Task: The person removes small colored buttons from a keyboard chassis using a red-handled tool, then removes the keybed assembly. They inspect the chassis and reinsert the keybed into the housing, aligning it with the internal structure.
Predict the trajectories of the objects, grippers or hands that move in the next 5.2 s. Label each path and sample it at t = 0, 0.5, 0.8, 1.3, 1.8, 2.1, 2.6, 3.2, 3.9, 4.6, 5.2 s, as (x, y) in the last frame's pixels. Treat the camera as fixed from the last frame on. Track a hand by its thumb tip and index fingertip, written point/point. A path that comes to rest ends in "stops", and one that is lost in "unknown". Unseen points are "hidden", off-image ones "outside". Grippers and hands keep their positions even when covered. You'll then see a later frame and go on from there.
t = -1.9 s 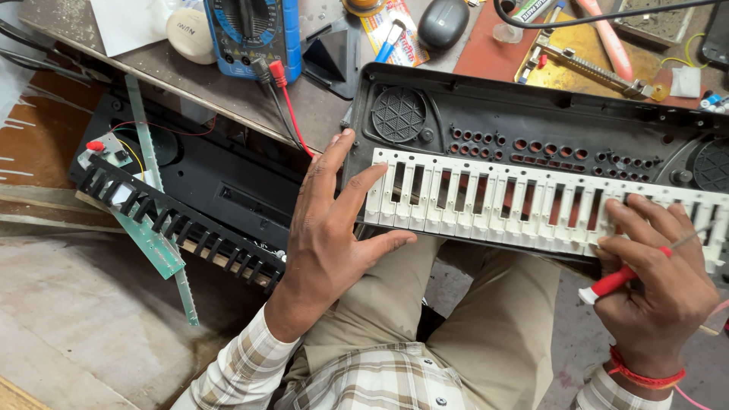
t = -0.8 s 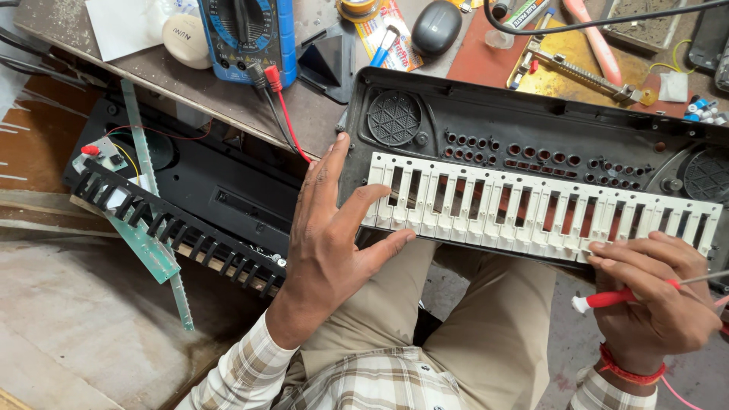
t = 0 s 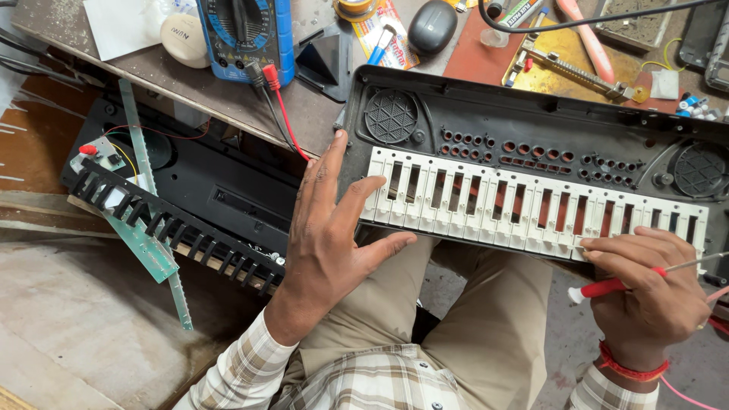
red-handled screwdriver: (638, 278) (644, 272) (641, 268) (609, 250) (607, 244) (604, 243) (607, 242) outside (667, 346) (636, 295) (662, 289)
white plastic keybed: (533, 212) (535, 214) (532, 212) (531, 212) (529, 209) (528, 209) (529, 208) (514, 211) (486, 209) stops
left hand: (410, 242)/(377, 183) (414, 242)/(385, 181) (424, 243)/(425, 177) (419, 242)/(428, 183) (414, 225)/(421, 179) (411, 223)/(416, 187) (417, 237)/(416, 163) (395, 237)/(404, 173) (378, 221)/(370, 208) stops
right hand: (598, 248)/(600, 256) (615, 238)/(600, 250) (607, 243)/(598, 243) (562, 236)/(587, 210) (564, 238)/(577, 217) (562, 237)/(577, 218) (563, 237)/(576, 216) outside (634, 288)/(648, 307) (598, 250)/(611, 255) (604, 250)/(650, 243)

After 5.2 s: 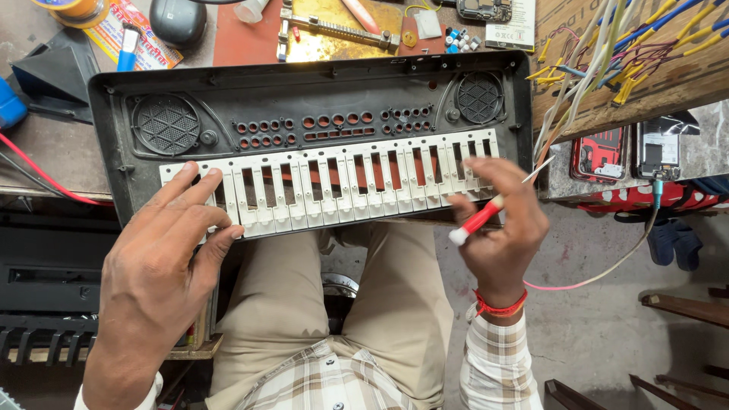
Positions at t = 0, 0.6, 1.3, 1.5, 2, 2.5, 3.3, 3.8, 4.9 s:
red-handled screwdriver: (499, 203) (499, 179) (495, 178) (473, 180) (460, 184) (472, 163) (397, 185) (409, 174) (416, 170)
white plastic keybed: (338, 183) (339, 185) (341, 184) (343, 185) (340, 187) (351, 178) (366, 174) (375, 170) (384, 164)
black keyboard chassis with speaker grilles: (333, 141) (333, 141) (333, 141) (333, 141) (333, 141) (333, 141) (333, 141) (350, 135) (359, 130)
left hand: (235, 229)/(218, 224) (236, 231)/(220, 224) (241, 228)/(224, 221) (239, 229)/(225, 221) (243, 227)/(228, 222) (306, 245)/(277, 171) (293, 236)/(260, 171) (273, 228)/(295, 225) (273, 204)/(300, 218)
right hand: (451, 185)/(479, 167) (481, 175)/(495, 142) (471, 165)/(483, 155) (472, 174)/(463, 156) (473, 180)/(453, 149) (476, 167)/(454, 144) (393, 185)/(383, 174) (382, 181)/(391, 165) (390, 180)/(398, 164)

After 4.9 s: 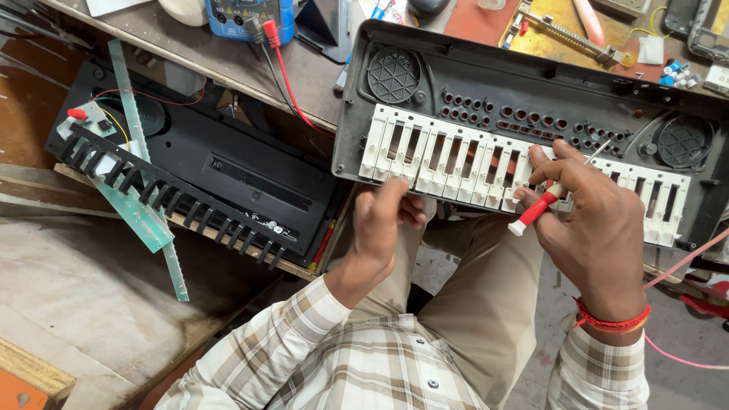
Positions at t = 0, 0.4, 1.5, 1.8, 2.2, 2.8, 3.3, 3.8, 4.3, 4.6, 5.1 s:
red-handled screwdriver: (556, 191) (558, 189) (484, 206) (483, 200) (475, 198) (544, 182) (500, 196) (573, 311) (639, 311) (670, 299) (635, 255)
white plastic keybed: (522, 177) (524, 177) (523, 178) (524, 178) (522, 176) (543, 163) (532, 178) (521, 175) (497, 176) (497, 176) (485, 174)
left hand: (398, 180)/(416, 202) (360, 155)/(393, 174) (353, 155)/(412, 161) (352, 155)/(410, 159) (351, 157)/(411, 158) (351, 155)/(405, 173) (359, 163)/(412, 167) (370, 176)/(410, 183) (380, 220)/(381, 229) (398, 217)/(396, 182) (396, 212)/(402, 180)
right hand: (522, 193)/(538, 180) (523, 192)/(539, 179) (470, 193)/(460, 182) (487, 201)/(463, 182) (470, 194)/(452, 178) (514, 159)/(523, 152) (476, 181)/(477, 168) (567, 312)/(534, 252) (617, 277)/(625, 270) (593, 241)/(647, 252) (575, 222)/(610, 216)

